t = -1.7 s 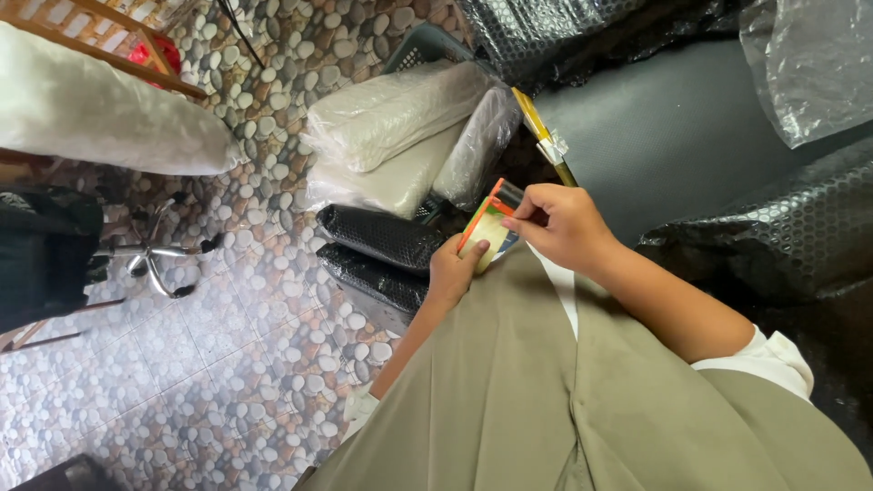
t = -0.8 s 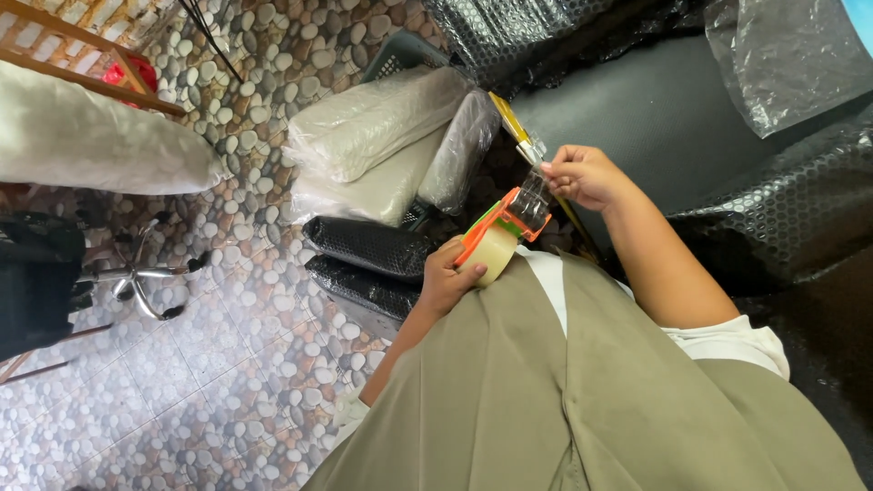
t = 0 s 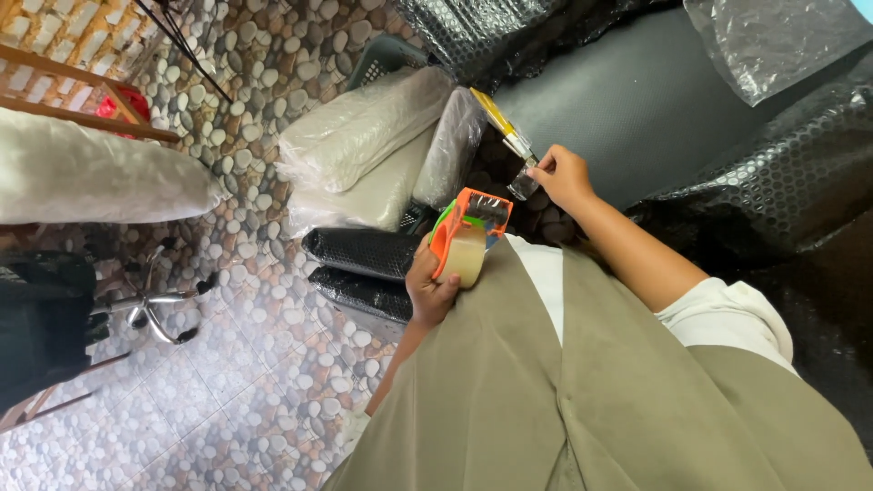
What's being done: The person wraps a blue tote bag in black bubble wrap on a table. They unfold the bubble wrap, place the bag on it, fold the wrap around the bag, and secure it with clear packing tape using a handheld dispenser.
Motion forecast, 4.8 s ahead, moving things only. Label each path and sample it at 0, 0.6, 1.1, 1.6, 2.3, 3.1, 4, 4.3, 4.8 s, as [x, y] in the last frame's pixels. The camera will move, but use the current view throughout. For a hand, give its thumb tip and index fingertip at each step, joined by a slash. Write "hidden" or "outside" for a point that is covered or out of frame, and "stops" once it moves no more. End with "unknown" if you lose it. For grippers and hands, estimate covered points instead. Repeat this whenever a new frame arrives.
orange and green tape dispenser with tape roll: [465, 240] [461, 235] [465, 228] [465, 236] [477, 244] [483, 239] [461, 234] [439, 237] [430, 222]
strip of clear tape: hidden hidden hidden hidden [513, 225] [519, 190] [554, 209] [552, 211] hidden
left hand: [460, 276]/[455, 262] [451, 268]/[450, 263] [465, 257]/[449, 266] [469, 252]/[448, 272] [474, 265]/[450, 272] [477, 272]/[454, 273] [453, 271]/[443, 256] [428, 268]/[421, 253] [417, 252]/[405, 246]
right hand: [531, 170]/[544, 167] [533, 167]/[558, 161] [489, 195]/[492, 181] [494, 213]/[504, 212] [531, 213]/[537, 210] [524, 176]/[529, 178] [558, 203]/[564, 202] [563, 205]/[577, 202] [463, 224]/[484, 195]

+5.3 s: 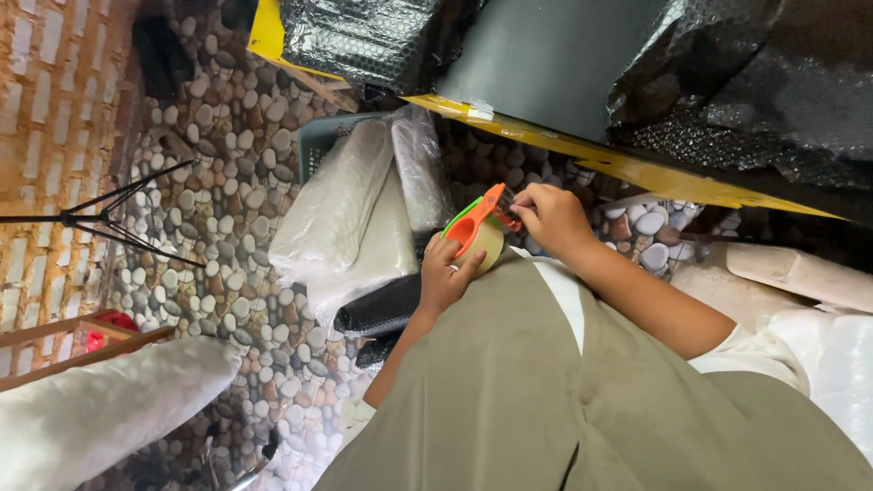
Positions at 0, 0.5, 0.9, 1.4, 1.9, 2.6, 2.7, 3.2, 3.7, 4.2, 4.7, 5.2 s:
orange and green tape dispenser with tape roll: [480, 230] [535, 219] [571, 206] [582, 210] [532, 217] [513, 215] [514, 211] [530, 186] [535, 182] [518, 194] [533, 208] [536, 215]
strip of clear tape: hidden hidden [660, 181] [620, 152] [574, 194] [572, 159] hidden hidden hidden hidden hidden hidden
strip of clear tape: hidden hidden hidden hidden hidden hidden hidden hidden hidden hidden [619, 160] [568, 194]
left hand: [485, 252]/[463, 261] [538, 235]/[514, 252] [570, 233]/[542, 237] [576, 242]/[550, 247] [534, 258]/[512, 251] [507, 247]/[495, 240] [507, 244]/[497, 238] [519, 221]/[512, 217] [543, 212]/[519, 215] [530, 221]/[498, 231] [529, 232]/[498, 235] [532, 245]/[509, 243]
right hand: [517, 209]/[522, 207] [570, 211]/[576, 204] [680, 180]/[686, 171] [621, 134]/[631, 136] [575, 181]/[585, 175] [573, 151]/[585, 141] [573, 152]/[585, 128] [578, 162]/[584, 125] [579, 152]/[583, 151] [557, 171]/[565, 167] [641, 145]/[646, 136] [565, 179]/[570, 182]

